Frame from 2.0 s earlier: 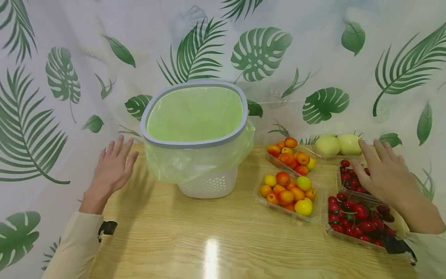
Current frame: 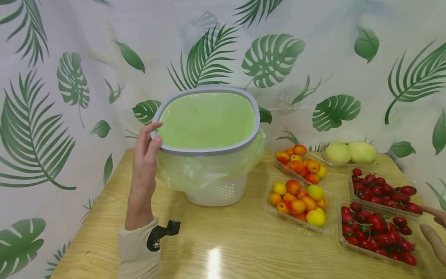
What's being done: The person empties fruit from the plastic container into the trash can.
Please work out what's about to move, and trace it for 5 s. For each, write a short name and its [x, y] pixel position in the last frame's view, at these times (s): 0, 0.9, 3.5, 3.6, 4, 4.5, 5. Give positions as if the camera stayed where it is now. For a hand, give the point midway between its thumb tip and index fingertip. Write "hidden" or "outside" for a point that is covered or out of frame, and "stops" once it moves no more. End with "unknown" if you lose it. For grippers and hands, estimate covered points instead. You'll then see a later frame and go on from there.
clear plastic container for red cherries and tomatoes: [378, 236] [380, 234] hidden hidden [353, 173] [337, 144] [322, 117]
right hand: [414, 202] [405, 223] unknown

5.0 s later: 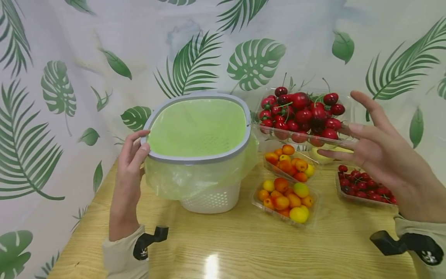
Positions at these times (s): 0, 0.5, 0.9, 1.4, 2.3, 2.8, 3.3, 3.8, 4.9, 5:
clear plastic container for red cherries and tomatoes: [302, 116] [282, 104] [263, 97] [244, 97] [234, 97] [234, 96] [232, 95] [232, 94] [229, 93] [228, 93]
right hand: [347, 111] [326, 98] [302, 92] [281, 93] [268, 97] [262, 97] [258, 98] [254, 99] [249, 103] [249, 103]

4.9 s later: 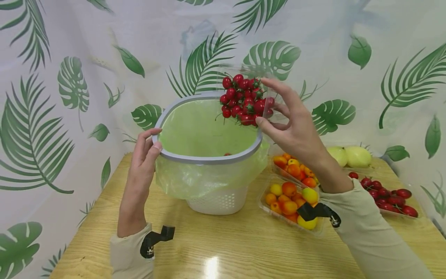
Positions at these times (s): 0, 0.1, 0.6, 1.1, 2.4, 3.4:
clear plastic container for red cherries and tomatoes: [243, 95] [242, 95] [239, 94] [239, 93] [235, 98] [308, 112]
right hand: [263, 105] [263, 105] [261, 106] [259, 106] [250, 116] [330, 119]

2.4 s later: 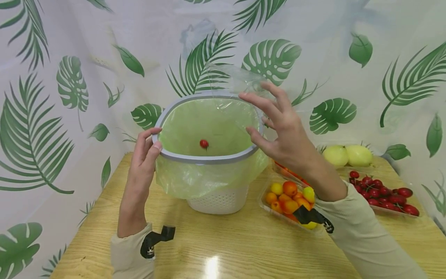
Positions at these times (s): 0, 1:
clear plastic container for red cherries and tomatoes: [236, 97] [309, 111]
right hand: [250, 116] [331, 118]

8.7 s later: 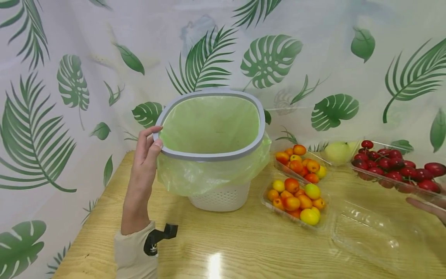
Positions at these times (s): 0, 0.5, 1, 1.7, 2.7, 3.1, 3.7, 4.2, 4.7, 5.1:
clear plastic container for dark red cherries: hidden hidden hidden [336, 116] [285, 96] [267, 90] [235, 89] [232, 90] stops

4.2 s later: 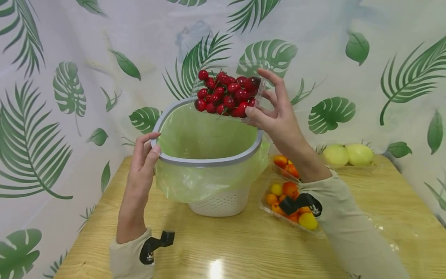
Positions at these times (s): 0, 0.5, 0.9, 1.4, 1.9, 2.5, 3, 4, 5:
right hand: [258, 94] [255, 96] [254, 98] [250, 100] [248, 102] [245, 105] [244, 107] [241, 111] [240, 113]

